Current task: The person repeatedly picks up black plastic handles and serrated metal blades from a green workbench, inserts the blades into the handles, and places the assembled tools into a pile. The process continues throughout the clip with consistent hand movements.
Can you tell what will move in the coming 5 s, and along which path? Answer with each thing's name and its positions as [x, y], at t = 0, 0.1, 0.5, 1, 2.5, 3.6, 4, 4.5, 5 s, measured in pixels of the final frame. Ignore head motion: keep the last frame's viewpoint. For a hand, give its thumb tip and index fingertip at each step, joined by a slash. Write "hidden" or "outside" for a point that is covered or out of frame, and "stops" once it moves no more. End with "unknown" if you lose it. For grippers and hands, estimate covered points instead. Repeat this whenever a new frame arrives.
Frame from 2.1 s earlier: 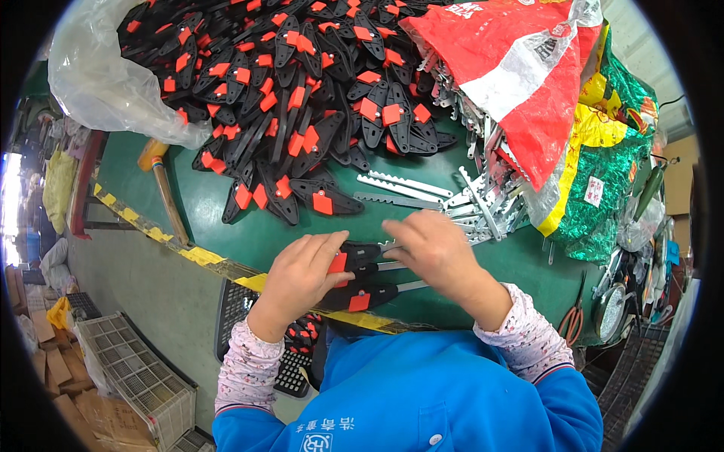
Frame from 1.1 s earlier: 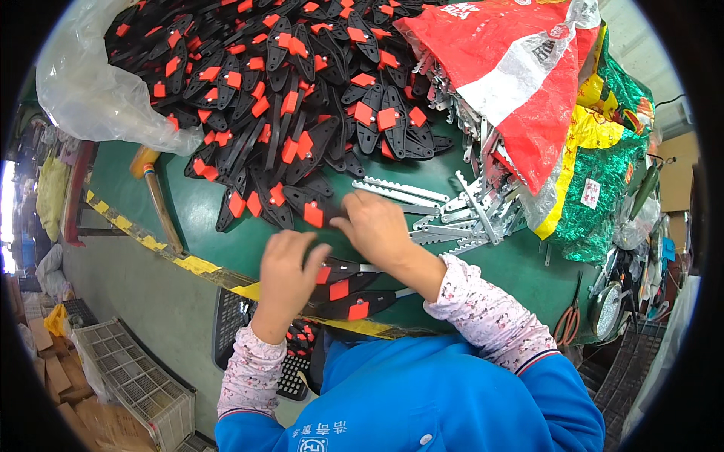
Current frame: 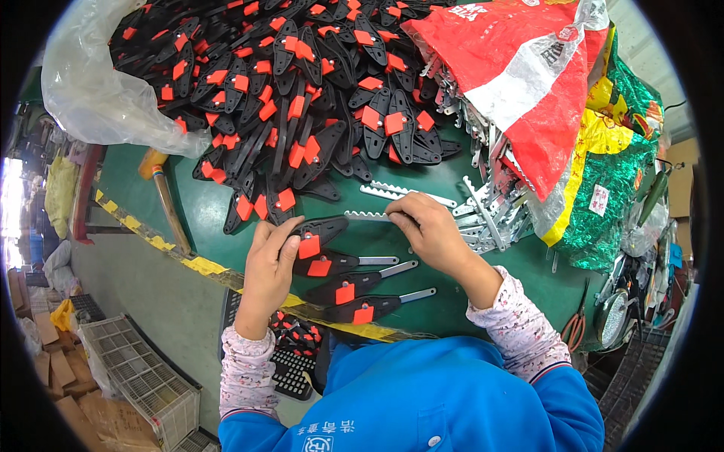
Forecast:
black handle with red button: [312, 238] [311, 238] [336, 250] [344, 252] [335, 305] stops
serrated metal blade: [382, 216] [383, 216] [382, 235] [384, 247] [375, 263] stops
black handle with red button: [282, 201] [282, 201] [282, 201] [282, 201] [329, 213] [339, 231] [345, 249] [326, 261] [310, 259]
serrated metal blade: [387, 193] [387, 193] [387, 193] [387, 193] [386, 215] [409, 222] [391, 232] [368, 253] [363, 251]
black handle with red button: [318, 153] [318, 153] [318, 153] [318, 153] [318, 153] [318, 153] [318, 153] [318, 153] [338, 207]
serrated metal blade: [413, 193] [413, 193] [413, 193] [413, 193] [413, 193] [413, 193] [413, 193] [413, 193] [396, 210]
left hand: [299, 237]/[299, 220] [295, 236]/[297, 219] [331, 272]/[327, 226] [335, 268]/[332, 228] [302, 225]/[305, 201] [334, 230]/[335, 218] [344, 266]/[353, 216] [337, 264]/[336, 233] [325, 220]/[339, 185]
right hand: [392, 218]/[392, 214] [394, 217]/[394, 212] [382, 241]/[384, 229] [384, 254]/[389, 240] [417, 214]/[418, 203] [420, 231]/[425, 219] [392, 240]/[398, 227] [370, 244]/[371, 227] [410, 222]/[407, 211]

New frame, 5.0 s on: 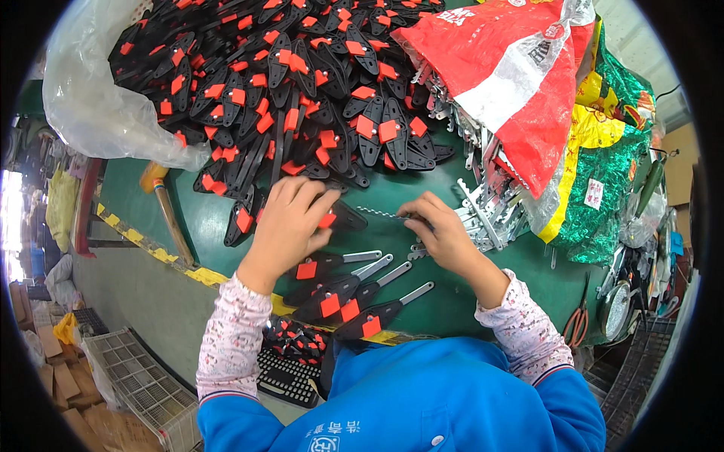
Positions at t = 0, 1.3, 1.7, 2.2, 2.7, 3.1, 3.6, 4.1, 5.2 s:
black handle with red button: [329, 301] [329, 301] [329, 301] [329, 301] [329, 301] [329, 301] [329, 301] [345, 318] hidden
black handle with red button: [335, 215] [344, 269] [317, 284] [317, 284] hidden hidden hidden hidden hidden
serrated metal blade: [393, 216] [388, 268] hidden hidden hidden hidden hidden hidden hidden
black handle with red button: [290, 203] [290, 203] [286, 200] [324, 234] [324, 255] [326, 254] [341, 267] [323, 270] hidden
serrated metal blade: hidden hidden hidden [426, 231] [431, 208] [408, 216] [398, 244] [367, 271] hidden
black handle with red button: [268, 222] [268, 222] [268, 222] [268, 222] [268, 222] [268, 222] [268, 222] [268, 222] [307, 222]
left hand: [323, 228]/[335, 193] [338, 287]/[341, 246] [298, 204]/[269, 196] [315, 245]/[317, 224] [333, 270]/[322, 232] [337, 272]/[321, 236] [353, 280]/[342, 244] [361, 289]/[354, 251] [317, 230]/[302, 197]
right hand: [407, 226]/[403, 216] [367, 279]/[361, 251] [351, 290]/[350, 275] [430, 240]/[433, 229] [443, 186]/[442, 175] [417, 209]/[418, 199] [386, 245]/[393, 240] [384, 302]/[378, 253] [331, 259]/[321, 235]

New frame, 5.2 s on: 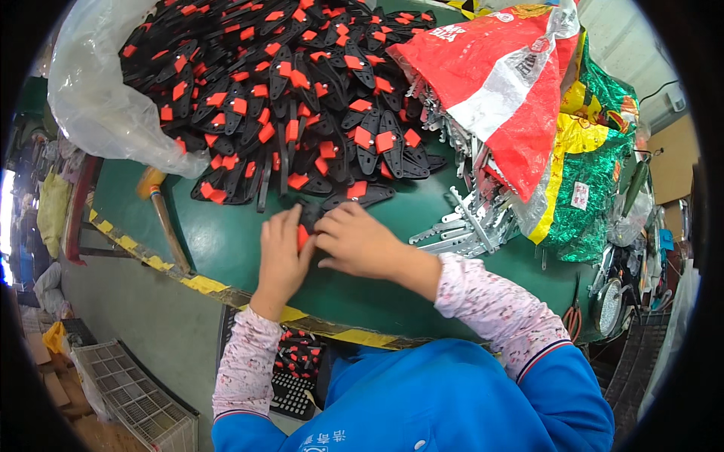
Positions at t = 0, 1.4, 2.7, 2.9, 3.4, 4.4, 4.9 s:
black handle with red button: hidden hidden [398, 147] [396, 139] [366, 271] [388, 317] [370, 336]
serrated metal blade: hidden hidden [429, 205] [438, 210] [434, 239] [420, 312] [415, 327]
left hand: [312, 239]/[297, 206] [415, 125]/[407, 106] [389, 170]/[376, 137] [382, 160]/[373, 138] [332, 272]/[348, 244] [373, 331]/[381, 298] [363, 317]/[352, 289]
right hand: [326, 268]/[317, 244] [410, 116]/[397, 80] [427, 217]/[427, 204] [441, 221]/[441, 208] [452, 250]/[452, 246] [411, 320]/[411, 302] [438, 244]/[431, 233]

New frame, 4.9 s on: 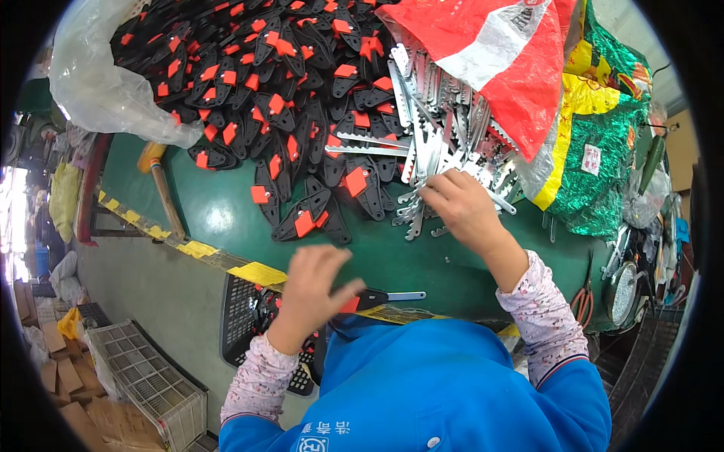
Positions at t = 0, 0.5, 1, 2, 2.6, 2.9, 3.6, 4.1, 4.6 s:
black handle with red button: [302, 217] [337, 260] [355, 270] stops
serrated metal blade: [421, 194] [397, 232] [398, 260] [405, 260] stops
black handle with red button: [328, 216] [328, 216] [328, 216] [323, 241] [353, 247] [347, 251] [363, 259] [352, 270] [333, 269]
serrated metal blade: hidden hidden hidden [411, 196] [386, 243] [389, 243] [405, 252] [385, 267] [388, 273]
black handle with red button: [363, 184] [363, 184] [363, 184] [363, 184] [363, 184] [363, 184] [363, 184] [361, 184] [305, 211]
left hand: [354, 282]/[341, 251] [342, 277]/[331, 236] [348, 285]/[347, 246] [327, 245]/[318, 227] [336, 261]/[355, 212] [339, 267]/[345, 213] [365, 276]/[368, 234] [363, 283]/[360, 255] [312, 226]/[301, 187]
right hand: [437, 206]/[428, 194] [409, 246]/[382, 231] [395, 270]/[408, 256] [418, 209]/[409, 201] [388, 249]/[384, 237] [399, 250]/[399, 237] [385, 271]/[393, 245] [370, 225]/[369, 203] [369, 167]/[369, 148]

